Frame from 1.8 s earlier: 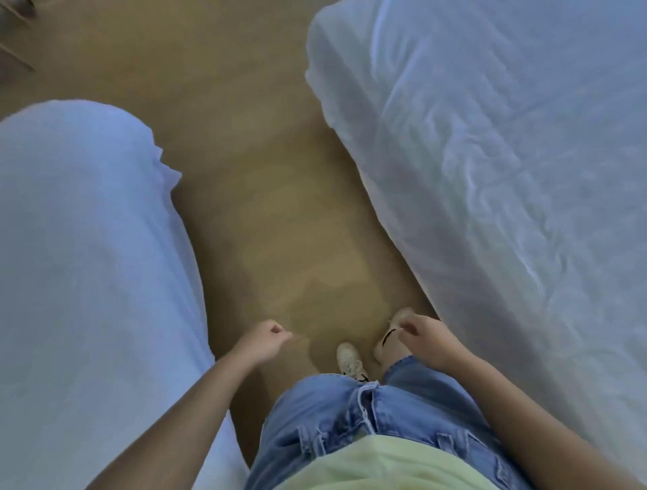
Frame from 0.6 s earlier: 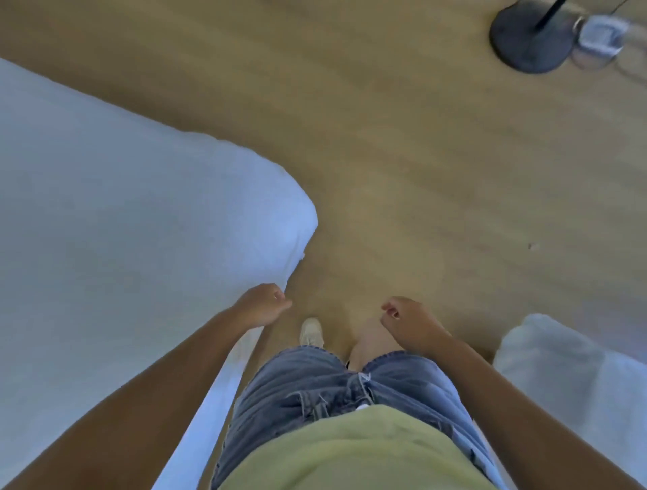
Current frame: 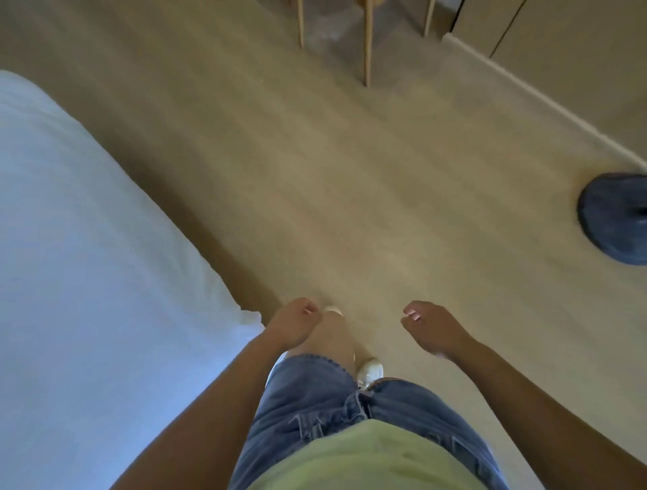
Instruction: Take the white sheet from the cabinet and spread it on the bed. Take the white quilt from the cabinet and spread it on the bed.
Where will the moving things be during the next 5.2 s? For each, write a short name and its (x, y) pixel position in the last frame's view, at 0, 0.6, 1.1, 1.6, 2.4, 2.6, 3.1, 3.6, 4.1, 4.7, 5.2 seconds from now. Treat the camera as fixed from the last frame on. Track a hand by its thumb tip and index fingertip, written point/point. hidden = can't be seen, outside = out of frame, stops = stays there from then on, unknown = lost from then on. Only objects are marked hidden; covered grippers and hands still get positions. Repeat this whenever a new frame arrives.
left hand: (320, 314)/(318, 316) (271, 105)/(269, 116) outside outside outside outside outside outside outside outside outside
right hand: (404, 315)/(403, 311) (326, 75)/(331, 85) outside outside outside outside outside outside outside outside outside

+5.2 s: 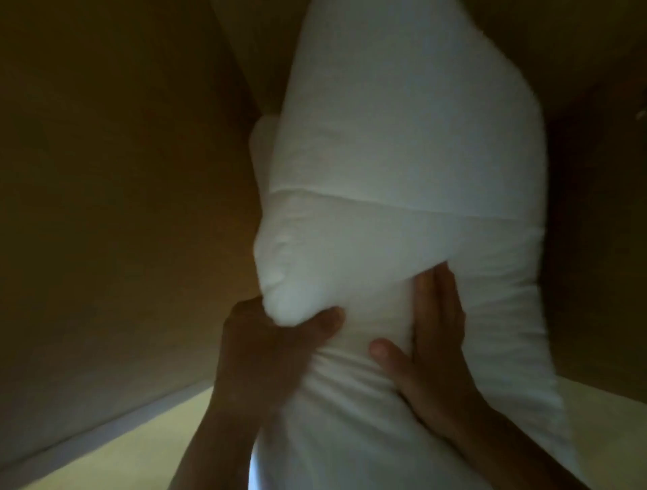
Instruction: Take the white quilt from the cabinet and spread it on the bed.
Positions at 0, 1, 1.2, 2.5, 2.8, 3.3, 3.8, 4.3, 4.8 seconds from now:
white quilt: (399, 253) (405, 331) (416, 340) hidden hidden outside outside outside outside
left hand: (351, 312)/(324, 299) (398, 311)/(355, 310) (404, 344)/(372, 327) unknown
right hand: (371, 358)/(414, 262) (434, 314)/(521, 312) (501, 319)/(538, 307) unknown

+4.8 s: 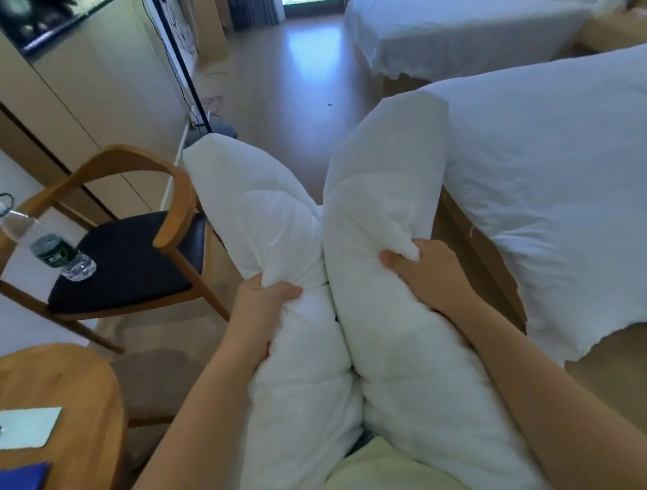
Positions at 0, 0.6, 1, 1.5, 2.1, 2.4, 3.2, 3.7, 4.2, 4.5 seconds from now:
white quilt: (339, 298) (359, 108) (366, 59) (388, 14) outside outside outside outside outside outside
left hand: (300, 287)/(300, 280) (341, 87)/(342, 82) (351, 39)/(351, 33) (376, 1)/outside outside outside outside outside outside outside
right hand: (380, 248)/(404, 268) (383, 73)/(393, 79) (382, 25)/(389, 27) outside outside outside outside outside outside outside

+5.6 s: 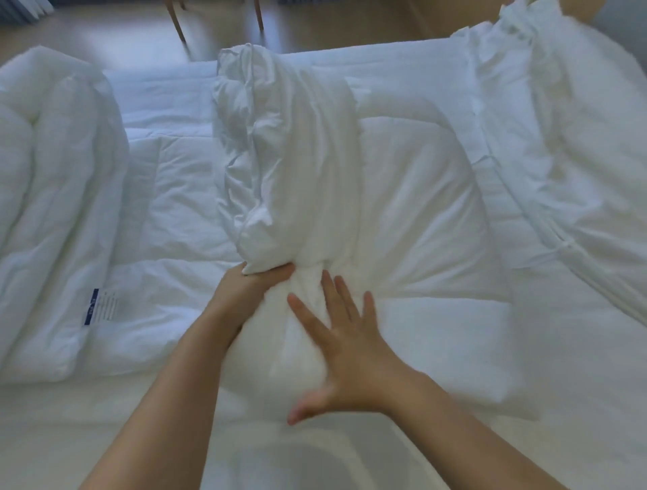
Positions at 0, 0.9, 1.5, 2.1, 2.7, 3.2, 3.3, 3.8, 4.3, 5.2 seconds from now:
white quilt: (268, 232) (572, 217) outside (488, 160) outside stops
left hand: (296, 265)/(288, 265) (614, 384)/(592, 280) (630, 83)/(618, 93) (548, 258)/(540, 213) outside/(390, 456) unknown
right hand: (288, 402)/(295, 290) outside outside (633, 206)/(620, 217) (515, 463)/(500, 442) outside outside unknown

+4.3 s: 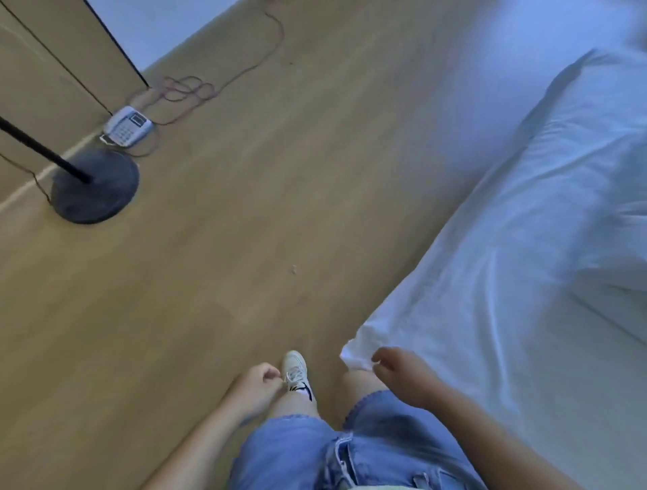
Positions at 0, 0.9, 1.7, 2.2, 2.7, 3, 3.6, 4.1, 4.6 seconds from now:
white quilt: (619, 253) (619, 253) outside outside (644, 242) (639, 225) (615, 237) (601, 232) (630, 148)
left hand: (280, 383)/(283, 383) outside outside outside (597, 124)/(607, 117) (559, 99)/(589, 103) (520, 116)/(518, 111) (520, 95)/(528, 120) outside
right hand: (378, 364)/(373, 359) outside outside outside (594, 117)/(608, 154) (604, 163)/(599, 209) (553, 64)/(537, 101) (571, 109)/(573, 138) outside

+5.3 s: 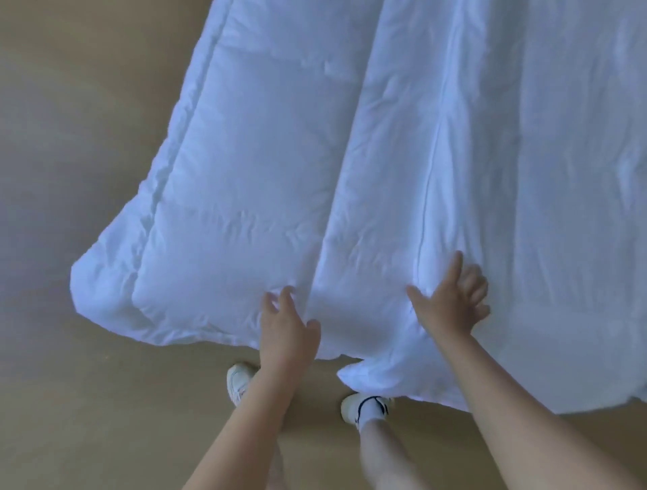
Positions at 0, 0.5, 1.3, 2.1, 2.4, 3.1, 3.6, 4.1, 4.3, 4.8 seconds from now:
white quilt: (394, 172) (547, 173) outside outside outside outside outside outside outside outside
left hand: (308, 319)/(294, 285) outside/(576, 235) outside outside outside outside outside outside outside outside
right hand: (410, 288)/(459, 258) outside outside outside outside outside outside outside outside outside

